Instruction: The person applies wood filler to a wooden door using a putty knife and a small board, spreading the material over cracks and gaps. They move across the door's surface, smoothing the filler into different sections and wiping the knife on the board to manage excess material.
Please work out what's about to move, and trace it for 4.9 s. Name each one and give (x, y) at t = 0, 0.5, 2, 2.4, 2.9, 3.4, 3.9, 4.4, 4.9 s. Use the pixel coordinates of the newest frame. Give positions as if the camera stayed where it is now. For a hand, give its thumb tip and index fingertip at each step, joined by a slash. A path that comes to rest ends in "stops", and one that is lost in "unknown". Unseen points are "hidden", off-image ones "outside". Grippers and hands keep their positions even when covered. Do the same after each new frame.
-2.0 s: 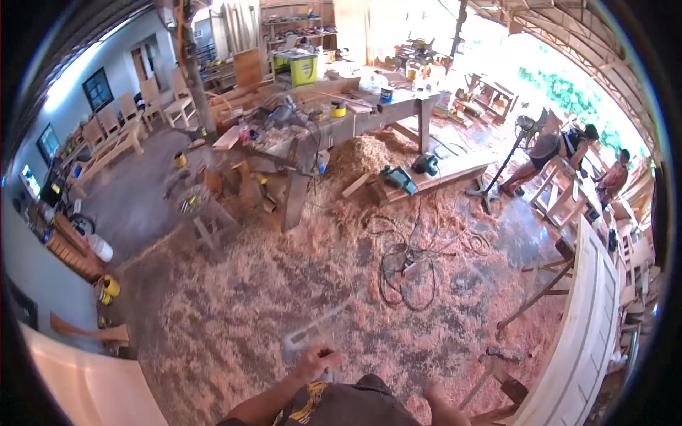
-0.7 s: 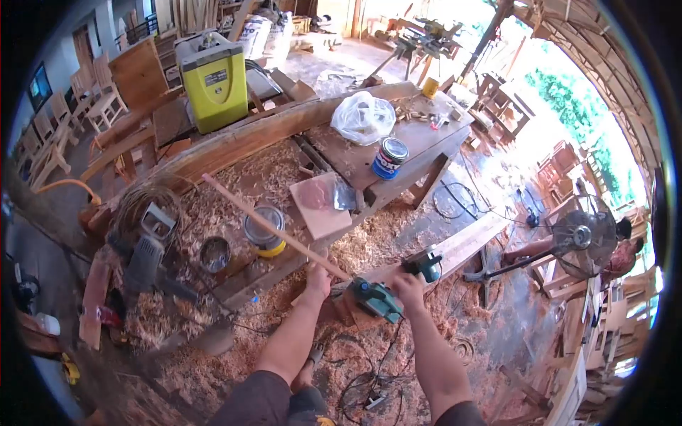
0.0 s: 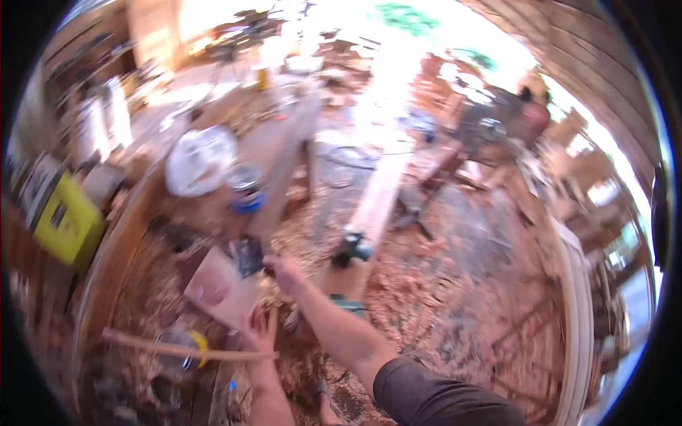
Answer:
small wooden board with pink filler: (223, 288) (423, 378) outside outside (563, 423) stops
wide metal putty knife: (252, 257) (498, 406) hidden hidden hidden hidden hidden hidden hidden
left hand: (242, 314)/(247, 308) (400, 400)/(399, 392) outside (567, 421)/(565, 419) (568, 419)/(567, 417) outside (571, 394)/(571, 388) stops
right hand: (266, 261)/(266, 258) (497, 412)/(495, 409) unknown

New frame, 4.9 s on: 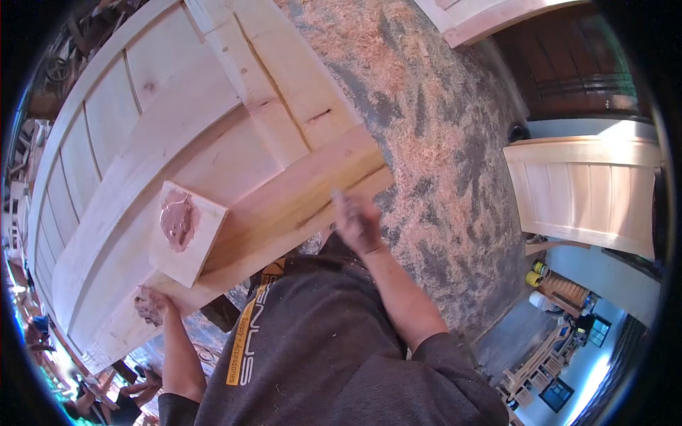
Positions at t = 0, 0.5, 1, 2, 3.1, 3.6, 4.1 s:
wide metal putty knife: (344, 213) (370, 179) (325, 216) (379, 170) (378, 178) (370, 179) (325, 226)
left hand: (141, 282)/(137, 296) (139, 283)/(136, 297) (141, 285)/(137, 299) (140, 283)/(136, 299) (140, 283)/(137, 299) (142, 284)/(136, 299) (152, 275)/(132, 278)
right hand: (345, 199)/(345, 190) (355, 196)/(359, 181) (334, 212)/(333, 196) (373, 184)/(372, 176) (376, 176)/(375, 171) (371, 182)/(373, 170) (319, 217)/(318, 214)

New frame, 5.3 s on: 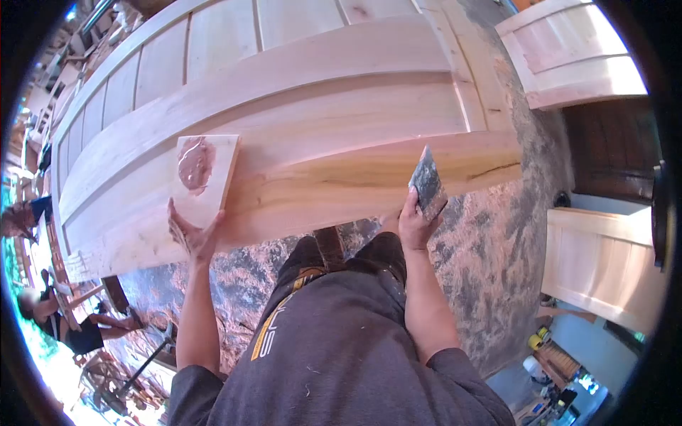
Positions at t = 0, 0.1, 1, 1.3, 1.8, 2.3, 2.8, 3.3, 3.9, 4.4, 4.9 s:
small wooden board with pink filler: (204, 179) (201, 179) (200, 174) (201, 173) (201, 172) (202, 173) (165, 191) hidden hidden (166, 190) (209, 99)
wide metal putty knife: (427, 183) (430, 183) (365, 202) (328, 184) (375, 179) (339, 188) (336, 193) (381, 193) (423, 183) (381, 191) (464, 264)
left hand: (219, 214)/(169, 200) (217, 214)/(169, 198) (215, 217)/(170, 192) (215, 217)/(172, 192) (215, 219)/(173, 191) (215, 219)/(172, 192) (184, 232)/(145, 213) unknown
right hand: (409, 189)/(428, 184) (413, 187)/(427, 185) (365, 192)/(369, 183) (339, 188)/(344, 179) (353, 186)/(356, 183) (336, 186)/(342, 179) (339, 186)/(342, 178) (373, 189)/(375, 189) (400, 188)/(405, 184) (380, 191)/(385, 188) (447, 261)/(448, 263)

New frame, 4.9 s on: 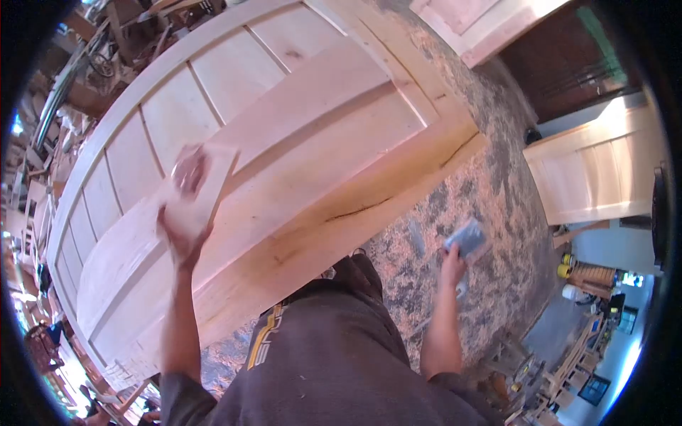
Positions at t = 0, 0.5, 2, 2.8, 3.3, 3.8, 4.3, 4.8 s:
small wooden board with pink filler: (197, 187) (226, 142) (210, 147) (213, 145) stops
wide metal putty knife: (466, 239) (490, 291) (235, 132) (235, 150) (349, 218) (330, 219) (356, 210) (373, 213)
left hand: (209, 226)/(163, 205) (315, 238)/(285, 206) (221, 200)/(175, 166) (218, 194)/(175, 164) stops
right hand: (451, 242)/(453, 243) (496, 289)/(498, 290) (247, 132)/(234, 131) (254, 149)/(238, 152) (348, 244)/(337, 224) (341, 238)/(331, 224) (364, 235)/(352, 219) (383, 229)/(375, 213)

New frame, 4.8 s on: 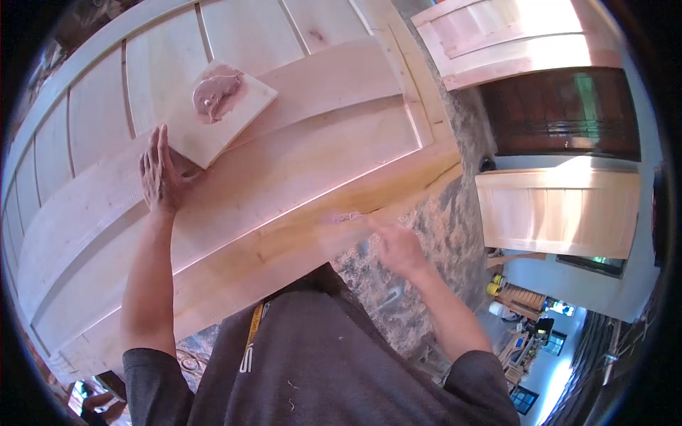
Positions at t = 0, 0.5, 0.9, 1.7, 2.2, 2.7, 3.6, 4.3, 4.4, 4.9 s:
wide metal putty knife: (370, 224) (328, 223) (367, 218) (359, 221) (384, 212) (402, 226) (383, 240) (421, 234) (421, 224) (390, 216)
right hand: (379, 241)/(370, 224) (330, 243)/(326, 224) (372, 242)/(359, 224) (369, 244)/(362, 225) (390, 237)/(379, 220) (410, 239)/(403, 224) (386, 253)/(387, 241) (424, 236)/(428, 230) (426, 228)/(426, 213) (407, 232)/(394, 217)

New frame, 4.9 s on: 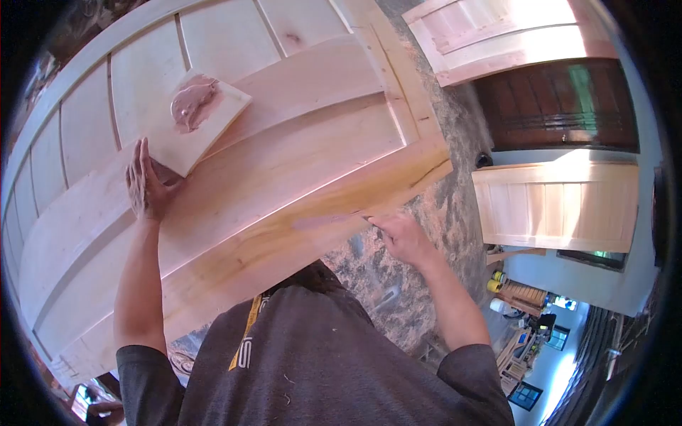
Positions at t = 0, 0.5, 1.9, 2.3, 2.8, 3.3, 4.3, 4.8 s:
wide metal putty knife: (370, 218) (369, 237) (371, 216) (381, 216) (357, 216) (353, 222) (356, 229) (305, 236)
right hand: (388, 234)/(373, 219) (380, 238)/(365, 224) (377, 236)/(367, 220) (379, 237)/(370, 221) (370, 237)/(362, 220) (352, 248)/(344, 228) (358, 241)/(356, 224) (317, 256)/(311, 236)

